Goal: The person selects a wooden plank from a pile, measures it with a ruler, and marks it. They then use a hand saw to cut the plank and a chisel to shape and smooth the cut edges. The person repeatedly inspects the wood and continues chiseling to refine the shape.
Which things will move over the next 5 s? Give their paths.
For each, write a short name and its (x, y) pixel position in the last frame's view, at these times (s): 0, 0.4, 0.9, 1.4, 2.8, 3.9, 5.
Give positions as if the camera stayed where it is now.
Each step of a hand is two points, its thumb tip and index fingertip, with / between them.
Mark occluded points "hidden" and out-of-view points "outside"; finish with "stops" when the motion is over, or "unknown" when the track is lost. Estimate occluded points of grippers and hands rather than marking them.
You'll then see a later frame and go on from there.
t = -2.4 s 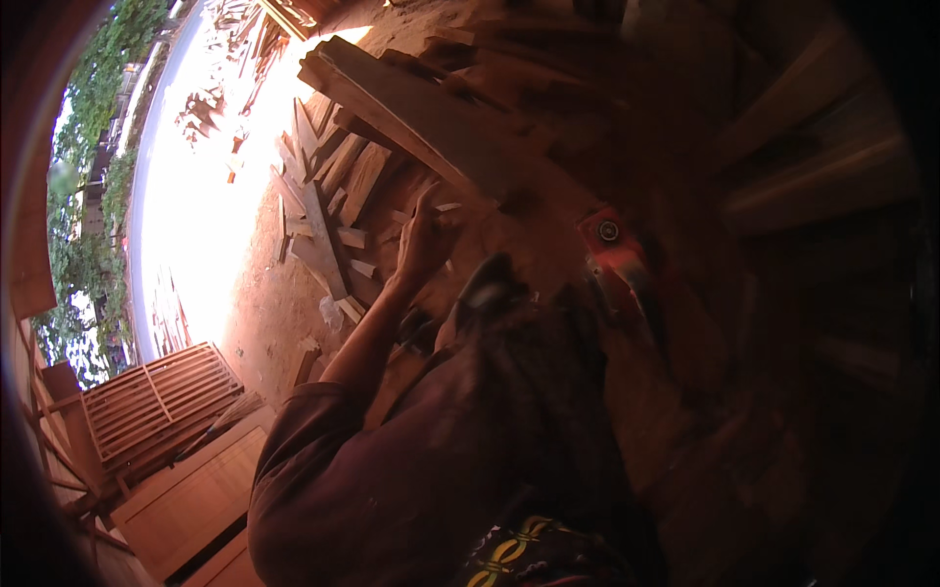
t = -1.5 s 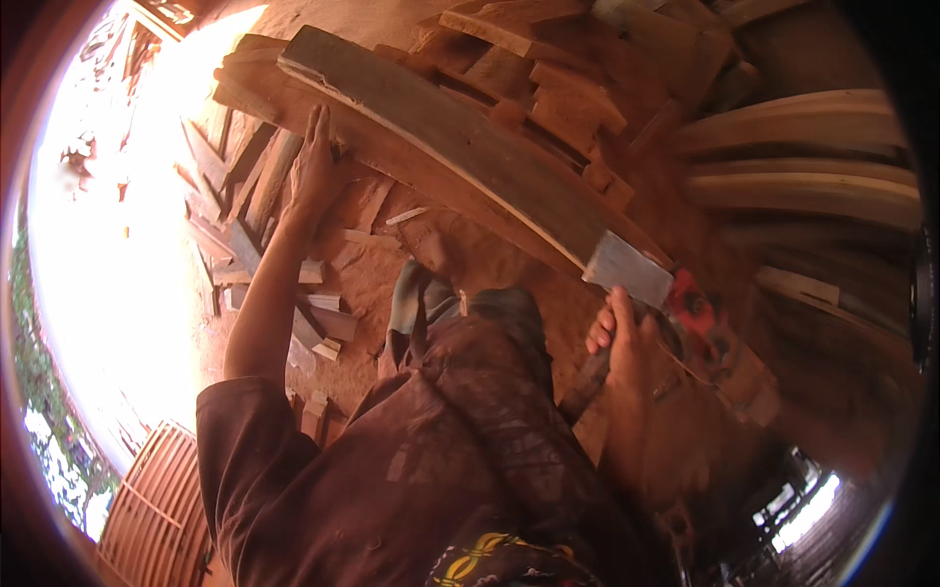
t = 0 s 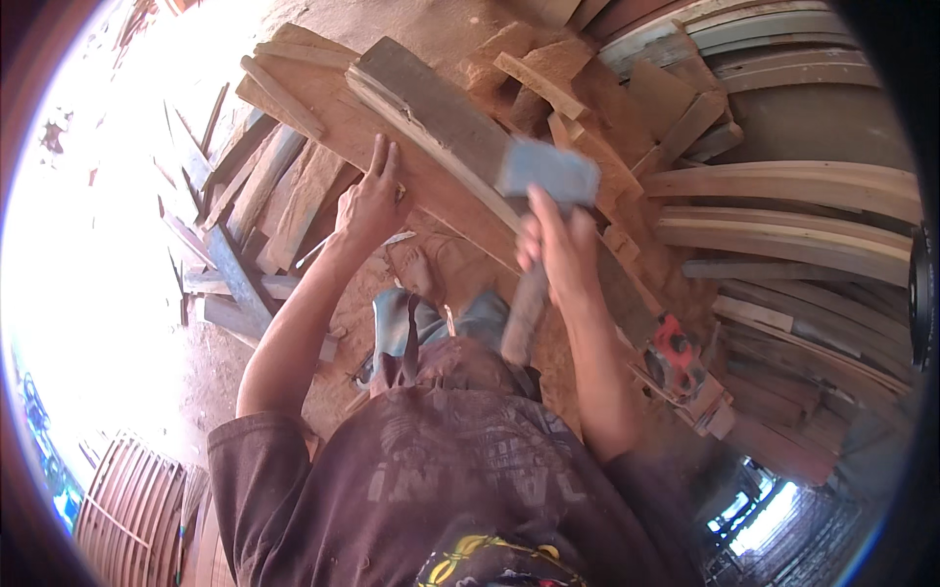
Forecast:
thick wooden beam: (448, 128) (448, 128) (448, 128) (448, 128) (448, 128) (419, 213) (490, 179)
hatchet with wooden handle: (546, 205) (515, 182) (524, 212) (452, 113) (711, 409) (698, 413) (698, 413)
left hand: (399, 195)/(388, 143) (405, 187)/(392, 136) (404, 186)/(388, 136) (414, 176)/(396, 131) (633, 341)/(620, 320) (513, 339)/(509, 317) (573, 424)/(606, 348)
right hand: (546, 199)/(546, 219) (501, 163)/(506, 180) (509, 200)/(512, 202) (446, 108)/(463, 119) (702, 391)/(707, 390) (699, 374)/(705, 378) (728, 373)/(733, 376)

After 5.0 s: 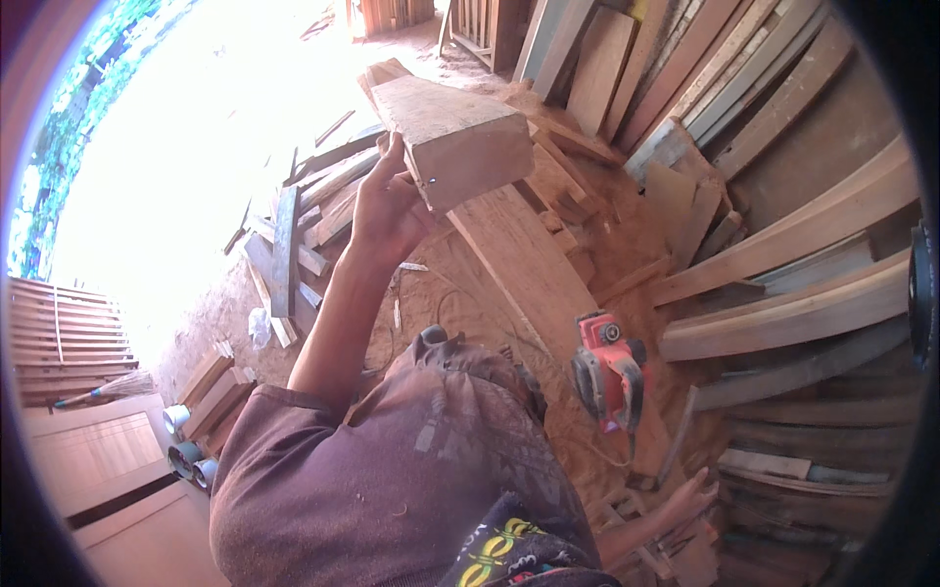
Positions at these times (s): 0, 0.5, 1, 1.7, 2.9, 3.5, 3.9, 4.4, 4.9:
thick wooden beam: (451, 132) (465, 143) (456, 111) (453, 133) (480, 193) (499, 178) stops
hatchet with wooden handle: (659, 517) (659, 517) (659, 517) (659, 517) (659, 517) (659, 517) (656, 522) (663, 518) (624, 423)
left hand: (391, 135)/(449, 146) (415, 153)/(454, 158) (387, 111)/(426, 113) (417, 138)/(456, 150) (523, 314)/(499, 261) (503, 291)/(484, 243) (451, 312)/(443, 291) (556, 388)/(556, 370) (627, 360)/(624, 348)
right hand: (709, 465)/(718, 479) (632, 302)/(647, 282) (451, 165)/(524, 83) (473, 203)/(546, 117) (521, 313)/(557, 282) (594, 377)/(606, 369) (658, 510)/(666, 514) (654, 503)/(674, 509) (591, 439)/(636, 409)

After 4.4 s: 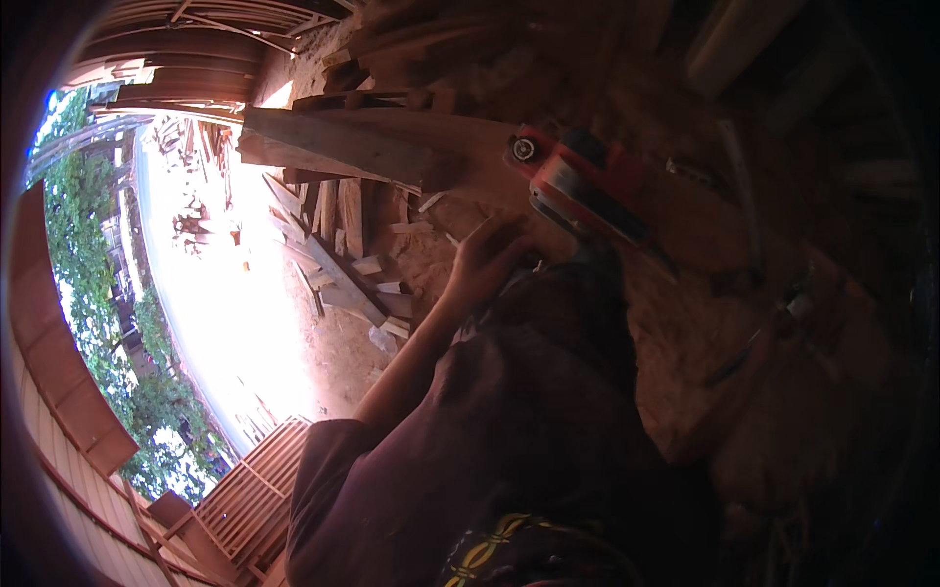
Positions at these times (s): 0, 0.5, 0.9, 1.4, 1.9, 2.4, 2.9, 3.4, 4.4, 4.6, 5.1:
hatchet with wooden handle: (789, 313) (594, 251) (639, 219) (668, 208) (617, 192) outside (216, 117) (252, 98) (319, 82) (331, 81) (588, 165)
yellow-handled chisel: hidden hidden (277, 190) (326, 148) (340, 144) (372, 137) (361, 136) (366, 130) (345, 135) (351, 130) (356, 119)
left hand: (530, 245)/(527, 222) (507, 191)/(525, 166) (283, 156)/(307, 158) (347, 112)/(350, 134) (364, 108)/(364, 139) (394, 110)/(388, 135) (382, 109)/(381, 130) (381, 108)/(380, 131) (371, 109)/(369, 130) (373, 102)/(372, 122) (382, 98)/(385, 108)
right hand: (770, 294)/(801, 292) (582, 286)/(609, 218) (567, 191)/(604, 133) (617, 201)/(636, 218) (553, 211)/(581, 216) (400, 137)/(427, 115) (264, 125)/(299, 99) (320, 118)/(326, 92) (225, 103)/(227, 77) (393, 94)/(396, 67) (565, 209)/(583, 189)

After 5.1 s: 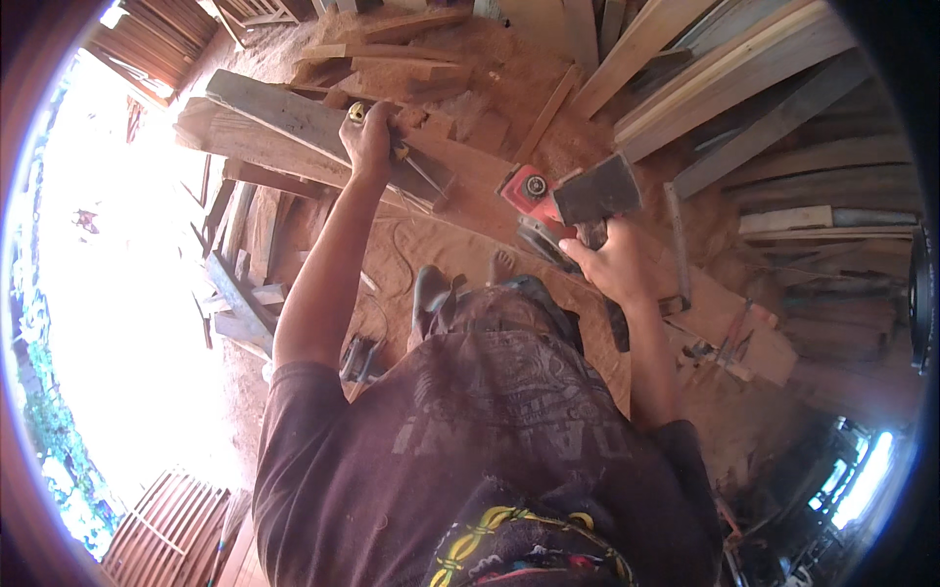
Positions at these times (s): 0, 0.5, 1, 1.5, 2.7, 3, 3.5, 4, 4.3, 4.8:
thick wooden beam: (323, 129) (323, 129) (323, 129) (323, 129) (317, 124) (339, 195) (334, 380) (380, 300) (420, 316) (404, 297)
hatchet with wooden handle: (596, 208) (584, 249) (572, 249) (559, 247) (542, 319) (542, 286) (561, 316) (477, 243) (495, 260) (467, 249)
yellow-handled chisel: (358, 114) (421, 177) (335, 151) hidden (394, 177) (286, 266) (296, 495) (349, 354) (394, 345) (397, 315)
left hand: (396, 101)/(392, 113) (433, 185)/(421, 162) (376, 156)/(365, 145) (379, 171)/(373, 158) (393, 184)/(417, 147) (318, 259)/(303, 180) (330, 456)/(200, 430) (399, 358)/(343, 297) (429, 347)/(387, 297) (427, 319)/(392, 278)
right hand: (566, 243)/(577, 227) (558, 276)/(570, 268) (550, 277)/(559, 267) (540, 274)/(552, 268) (505, 334)/(525, 322) (510, 306)/(523, 300) (501, 267)/(514, 256) (453, 292)/(461, 265) (470, 306)/(486, 287) (451, 292)/(464, 279)

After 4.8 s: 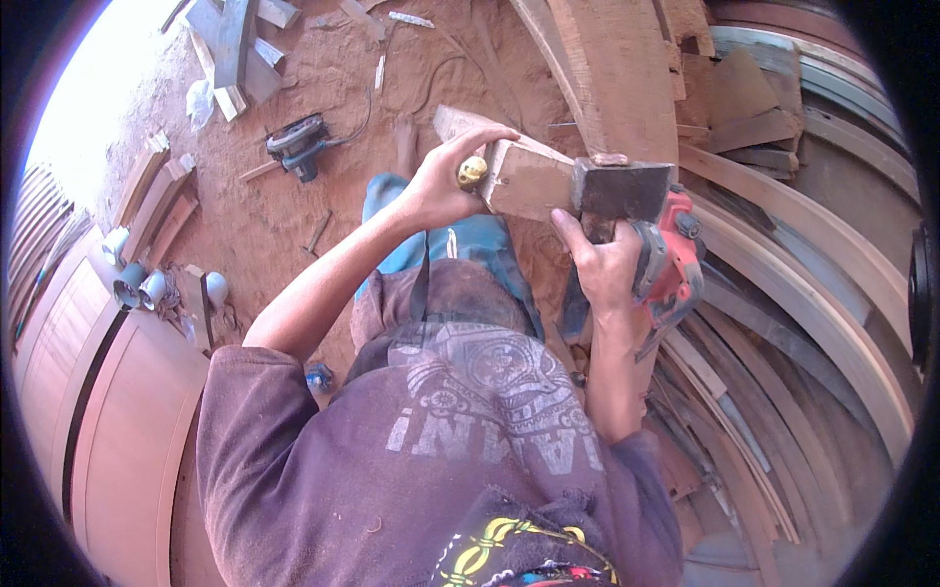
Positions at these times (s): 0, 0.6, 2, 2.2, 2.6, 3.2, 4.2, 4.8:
thick wooden beam: (517, 172) (461, 144) (445, 116) (446, 108) (449, 81) (449, 81) (448, 99) (447, 98)
hatchet with wooden handle: (614, 203) (511, 167) (498, 96) (510, 91) (565, 110) (576, 117) (512, 83) (514, 81)
yellow-handled chisel: (472, 172) (439, 160) (450, 166) (477, 159) (493, 109) (498, 99) (494, 116) (493, 107)
left hand: (498, 206)/(514, 137) (456, 178)/(450, 142) (468, 160)/(450, 150) (512, 156)/(490, 151) (529, 112)/(515, 106) (533, 94)/(516, 92) (531, 106)/(507, 112) (527, 94)/(503, 97)
right hand: (559, 215)/(573, 213) (475, 190)/(494, 183) (475, 128)/(486, 121) (484, 123)/(496, 117) (535, 140)/(550, 139) (537, 144)/(559, 140) (488, 111)/(498, 108) (491, 110)/(498, 108)

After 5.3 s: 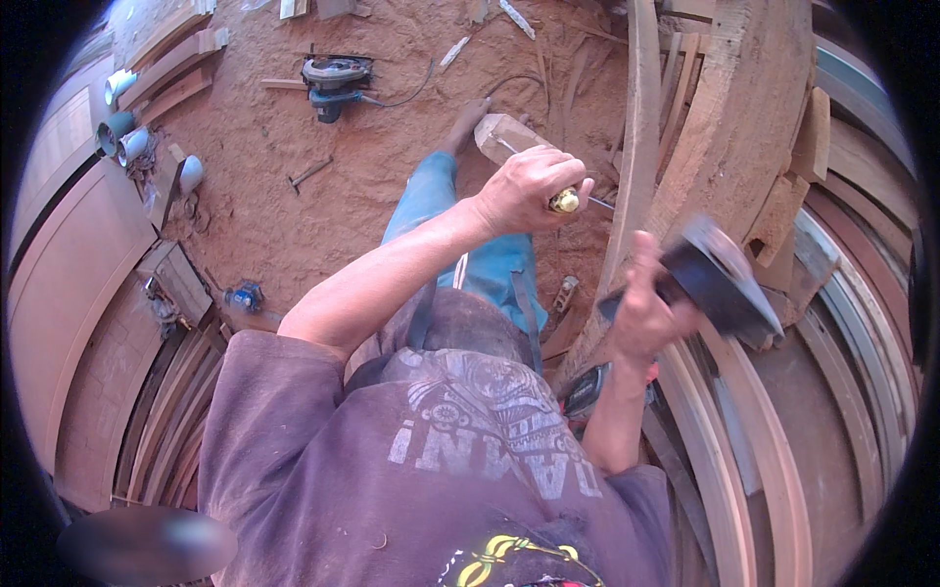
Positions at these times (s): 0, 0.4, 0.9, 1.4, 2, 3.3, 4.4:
thick wooden beam: (507, 139) (507, 139) (507, 139) (507, 139) (507, 139) (512, 144) (556, 172)
hatchet with wooden handle: (705, 286) (667, 252) (666, 250) (762, 342) (741, 221) (601, 180) (642, 235)
yellow-handled chisel: (555, 192) (519, 173) (546, 187) (540, 159) (562, 185) (486, 149) (507, 144)
left hand: (587, 188)/(570, 186) (551, 169)/(535, 167) (579, 179)/(556, 180) (570, 146)/(543, 154) (589, 186)/(579, 172) (498, 162)/(521, 114) (508, 176)/(556, 128)
right hand: (628, 238)/(638, 239) (610, 239)/(628, 231) (594, 240)/(610, 246) (616, 213)/(636, 206) (649, 196)/(664, 199) (550, 189)/(564, 192) (571, 246)/(604, 204)

